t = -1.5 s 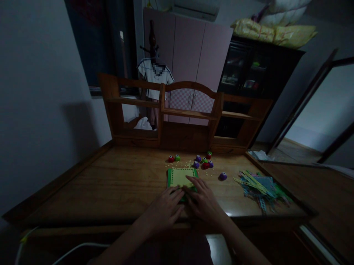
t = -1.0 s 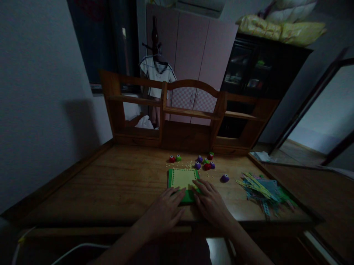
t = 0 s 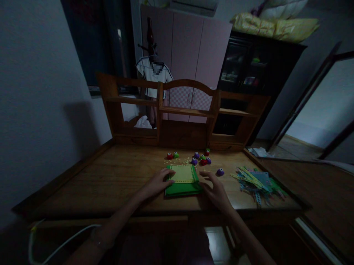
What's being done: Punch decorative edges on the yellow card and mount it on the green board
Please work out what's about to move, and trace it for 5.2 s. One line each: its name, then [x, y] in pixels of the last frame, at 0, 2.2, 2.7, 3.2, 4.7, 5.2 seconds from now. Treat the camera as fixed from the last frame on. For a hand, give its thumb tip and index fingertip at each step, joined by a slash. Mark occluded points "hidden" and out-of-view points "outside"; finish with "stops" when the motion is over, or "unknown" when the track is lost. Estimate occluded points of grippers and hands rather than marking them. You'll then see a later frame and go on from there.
left hand: [174, 180]/[176, 174] [186, 184]/[181, 182] [185, 185]/[181, 177] [184, 184]/[180, 178] [186, 185]/[182, 177] [179, 185]/[181, 179]

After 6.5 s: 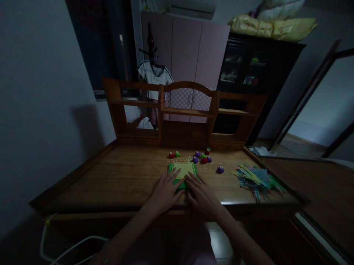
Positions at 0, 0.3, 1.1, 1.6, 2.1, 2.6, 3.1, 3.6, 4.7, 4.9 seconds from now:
yellow card with punched edges: [183, 171] [184, 171] [184, 171] [185, 172] [183, 171] [181, 170] [183, 154] [184, 175] stops
left hand: [183, 191]/[186, 179] [181, 191]/[185, 180] [171, 193]/[173, 180] [183, 177]/[182, 174] [182, 184]/[182, 181] [180, 177]/[179, 176] [180, 164]/[179, 165] [180, 186]/[187, 181] [167, 194]/[178, 187] [166, 196]/[177, 187]
right hand: [189, 193]/[184, 179] [191, 194]/[187, 180] [199, 194]/[194, 180] [209, 189]/[205, 177] [202, 191]/[196, 182] [203, 182]/[199, 175] [209, 184]/[205, 176] [198, 194]/[190, 183] [205, 193]/[197, 183] [206, 193]/[198, 183]

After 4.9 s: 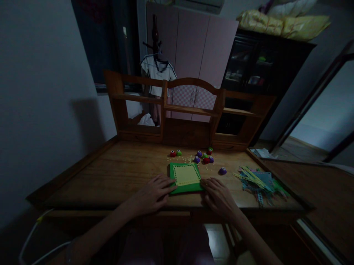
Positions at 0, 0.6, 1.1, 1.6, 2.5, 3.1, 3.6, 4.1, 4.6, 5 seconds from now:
left hand: [167, 197]/[179, 188] [171, 179]/[174, 174] [175, 176]/[177, 174] [175, 182]/[178, 175] [174, 185]/[179, 174] [175, 186]/[179, 175] stops
right hand: [208, 196]/[200, 185] [207, 179]/[203, 175] [186, 186]/[185, 181] [177, 187]/[176, 184] [177, 191]/[177, 189] [179, 189]/[179, 188] [183, 190]/[181, 186] [182, 189]/[181, 188] [187, 192]/[183, 184] [185, 190]/[184, 188]

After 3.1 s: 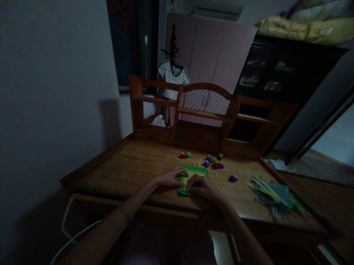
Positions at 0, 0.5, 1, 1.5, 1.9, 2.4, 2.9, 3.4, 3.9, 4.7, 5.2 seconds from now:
punched yellow paper strip: hidden [190, 192] [190, 189] [191, 188] [193, 192] [197, 195] stops
left hand: [184, 187]/[189, 176] [185, 188]/[189, 177] [185, 188]/[189, 177] [185, 188]/[189, 177] [185, 188]/[189, 177] [185, 189]/[189, 177] [185, 189]/[189, 177] [186, 188]/[189, 177] [196, 205]/[201, 194] [194, 206]/[200, 191] [193, 206]/[202, 193]
right hand: [189, 191]/[189, 190] [193, 192]/[191, 188] [192, 191]/[191, 190] [197, 194]/[193, 186] [195, 192]/[194, 191] [201, 197]/[196, 188] [200, 195]/[199, 193] [203, 199]/[199, 188] [202, 193]/[200, 191] [206, 197]/[204, 196] [207, 196]/[203, 192]

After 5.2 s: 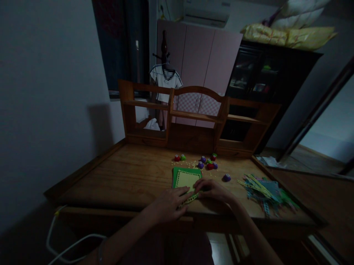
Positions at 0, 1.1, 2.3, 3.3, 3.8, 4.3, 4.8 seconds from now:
yellow card with punched edges: [188, 182] [190, 185] [188, 182] [189, 183] [189, 183] [191, 175] [187, 181]
punched yellow paper strip: [191, 199] [205, 195] [205, 186] [248, 184] hidden hidden hidden
left hand: [187, 208]/[195, 194] [189, 208]/[195, 196] [196, 191]/[202, 186] [199, 194]/[201, 179] [197, 192]/[195, 191] [182, 178]/[185, 177] [180, 187]/[186, 173]
right hand: [200, 197]/[197, 193] [218, 197]/[218, 197] [211, 194]/[210, 195] [253, 186]/[250, 188] [250, 185]/[252, 195] [210, 188]/[209, 173] [196, 188]/[194, 190]

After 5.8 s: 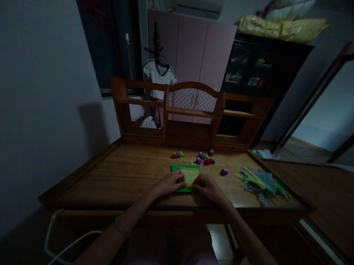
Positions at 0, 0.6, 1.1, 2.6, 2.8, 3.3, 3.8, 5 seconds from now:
left hand: [187, 184]/[185, 184] [187, 186]/[184, 185] [186, 187]/[185, 183] [182, 186]/[179, 185] [182, 187]/[179, 186] [181, 188]/[180, 185] [180, 188]/[178, 177] [182, 186]/[180, 177]
right hand: [194, 186]/[194, 186] [192, 187]/[194, 186] [193, 187]/[194, 186] [192, 187]/[193, 186] [192, 187]/[193, 186] [192, 187]/[193, 186] [193, 187]/[193, 186] [203, 195]/[196, 187]

